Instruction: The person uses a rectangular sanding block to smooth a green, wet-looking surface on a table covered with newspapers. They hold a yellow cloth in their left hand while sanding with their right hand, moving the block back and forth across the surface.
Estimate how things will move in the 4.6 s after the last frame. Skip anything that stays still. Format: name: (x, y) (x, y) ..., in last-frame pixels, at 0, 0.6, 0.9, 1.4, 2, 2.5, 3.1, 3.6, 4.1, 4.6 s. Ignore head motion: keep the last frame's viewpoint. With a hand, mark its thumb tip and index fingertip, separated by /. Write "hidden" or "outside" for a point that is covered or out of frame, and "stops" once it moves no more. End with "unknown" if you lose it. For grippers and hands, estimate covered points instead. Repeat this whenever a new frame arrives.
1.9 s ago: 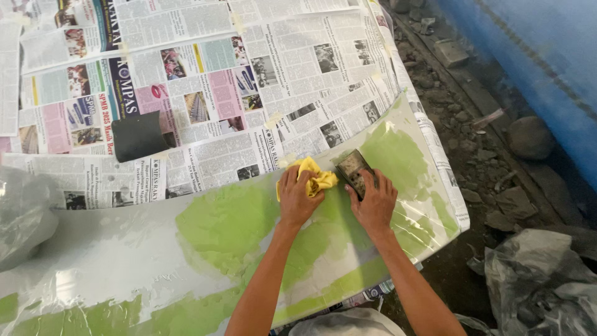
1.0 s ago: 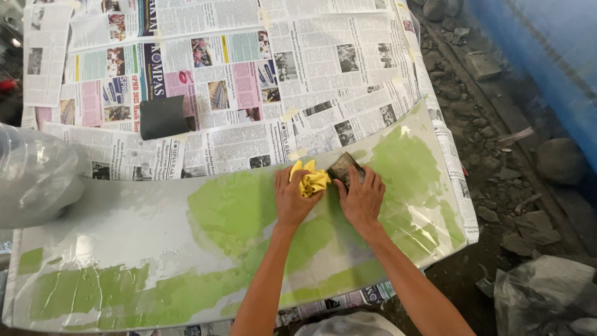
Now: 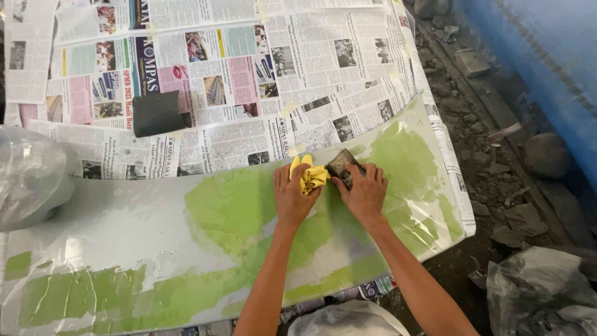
crumpled yellow cloth: (310, 175) (318, 177) (327, 158) (366, 140) (335, 163) (335, 166) (340, 158) (366, 140) (340, 150) (337, 147)
dark rectangular sanding block: (346, 170) (349, 172) (364, 161) (382, 169) (367, 183) (371, 185) (376, 160) (383, 167) (385, 157) (384, 158)
left hand: (319, 186)/(307, 165) (331, 194)/(322, 165) (335, 167)/(327, 149) (375, 149)/(368, 134) (338, 171)/(334, 150) (338, 175)/(335, 152) (343, 171)/(350, 147) (374, 148)/(369, 133) (343, 156)/(341, 143) (342, 152)/(339, 139)
right hand: (335, 179)/(349, 165) (339, 183)/(351, 166) (355, 172)/(369, 156) (362, 179)/(372, 163) (349, 192)/(361, 179) (359, 190)/(368, 178) (363, 157)/(380, 152) (364, 160)/(380, 155) (369, 146)/(385, 145) (370, 149)/(385, 146)

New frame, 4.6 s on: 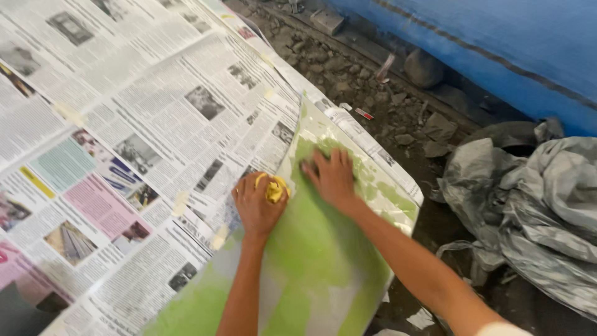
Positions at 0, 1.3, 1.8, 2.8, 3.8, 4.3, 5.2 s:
dark rectangular sanding block: (322, 166) (340, 195) (344, 216) (309, 176) (314, 184) (311, 207) (311, 177)
left hand: (282, 190)/(271, 182) (283, 188)/(273, 179) (280, 187)/(271, 181) (279, 191)/(271, 184) (281, 203)/(266, 178) stops
right hand: (305, 167)/(315, 153) (334, 209)/(334, 188) (334, 220)/(333, 199) (298, 184)/(298, 167) (302, 196)/(304, 175) (302, 217)/(305, 195) (304, 190)/(299, 171)

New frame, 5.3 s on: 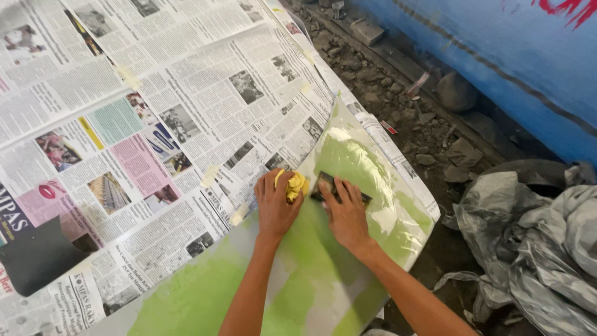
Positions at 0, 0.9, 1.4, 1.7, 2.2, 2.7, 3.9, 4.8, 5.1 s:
crumpled yellow cloth: (294, 186) (295, 188) (307, 171) (347, 154) (278, 196) (283, 200) (285, 203) (286, 201) (282, 194)
dark rectangular sanding block: (334, 191) (333, 170) (338, 171) (349, 182) (325, 165) (331, 197) (333, 175) (361, 214) (361, 169)
left hand: (299, 193)/(291, 174) (301, 197)/(294, 169) (307, 175)/(306, 159) (347, 159)/(346, 141) (287, 201)/(276, 184) (291, 207)/(280, 189) (294, 210)/(285, 192) (294, 207)/(286, 190) (292, 203)/(283, 186)
right hand: (325, 204)/(322, 184) (319, 176)/(319, 157) (325, 174)/(327, 159) (318, 179)/(318, 176) (313, 169)/(314, 149) (319, 205)/(318, 184) (319, 178)/(320, 158) (350, 226)/(349, 204) (352, 179)/(351, 158)

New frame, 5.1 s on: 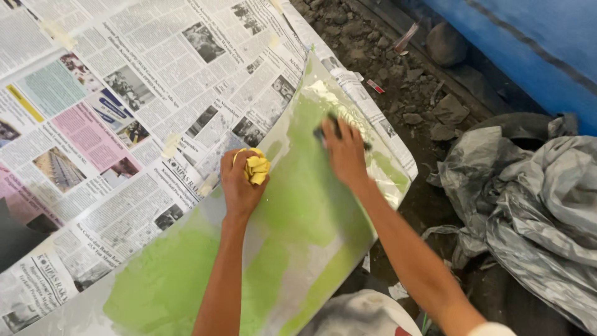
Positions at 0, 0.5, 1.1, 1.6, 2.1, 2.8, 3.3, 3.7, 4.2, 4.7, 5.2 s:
crumpled yellow cloth: (254, 166) (292, 149) (293, 153) (288, 153) (270, 159) (260, 173) (254, 184) (251, 182) (253, 185) (249, 185) (247, 183)
dark rectangular sanding block: (338, 136) (347, 166) (336, 134) (325, 130) (343, 185) (295, 141) (329, 191) (327, 189) (326, 194) (296, 149) (303, 145)
left hand: (265, 175)/(254, 158) (302, 157)/(294, 139) (302, 158)/(294, 141) (299, 159)/(290, 142) (283, 165)/(269, 148) (273, 181)/(260, 160) (262, 182)/(252, 172) (260, 181)/(247, 169) (261, 183)/(247, 171) stops
right hand: (329, 147)/(327, 125) (338, 178)/(334, 154) (326, 141)/(322, 121) (321, 148)/(317, 127) (342, 200)/(330, 178) (293, 161)/(282, 139) (327, 212)/(314, 188) (324, 210)/(309, 186) (321, 213)/(304, 190) (293, 163)/(278, 142) (299, 161)/(287, 138)

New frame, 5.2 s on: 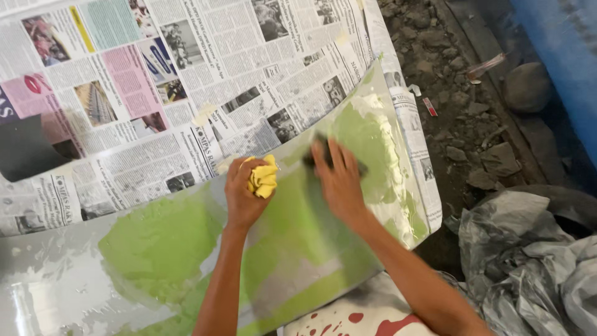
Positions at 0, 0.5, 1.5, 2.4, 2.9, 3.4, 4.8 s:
dark rectangular sanding block: (331, 159) (335, 222) (364, 133) (361, 114) (350, 149) (350, 141) (358, 140)
right hand: (321, 172)/(318, 147) (326, 222)/(321, 198) (349, 133)/(357, 115) (342, 114)/(351, 93) (335, 154)/(342, 131) (334, 145)/(339, 121) (343, 137)/(353, 117)

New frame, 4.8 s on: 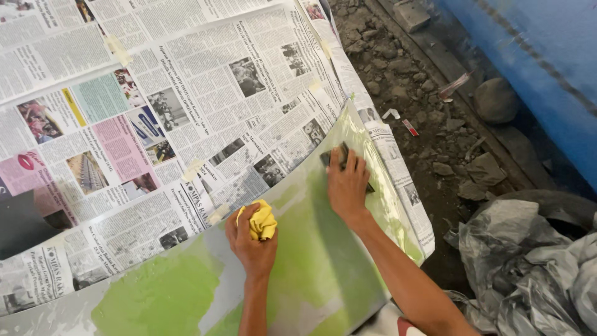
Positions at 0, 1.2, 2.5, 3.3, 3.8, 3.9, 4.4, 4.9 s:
crumpled yellow cloth: (260, 221) (262, 219) (289, 193) (251, 229) (250, 227) (250, 227) (253, 227) (246, 226)
dark rectangular sanding block: (344, 167) (319, 244) (317, 196) (303, 208) (297, 197) (297, 199) (320, 239) (321, 246)
left hand: (271, 224)/(256, 207) (273, 220)/(257, 207) (299, 197)/(288, 178) (261, 232)/(246, 221) (261, 228)/(244, 216) (260, 228)/(245, 215) (264, 229)/(248, 216) (258, 227)/(242, 216)
right hand: (329, 167)/(336, 147) (305, 253)/(298, 225) (289, 213)/(282, 197) (300, 225)/(286, 201) (284, 208)/(277, 185) (284, 213)/(278, 189) (311, 260)/(303, 233) (309, 260)/(297, 233)

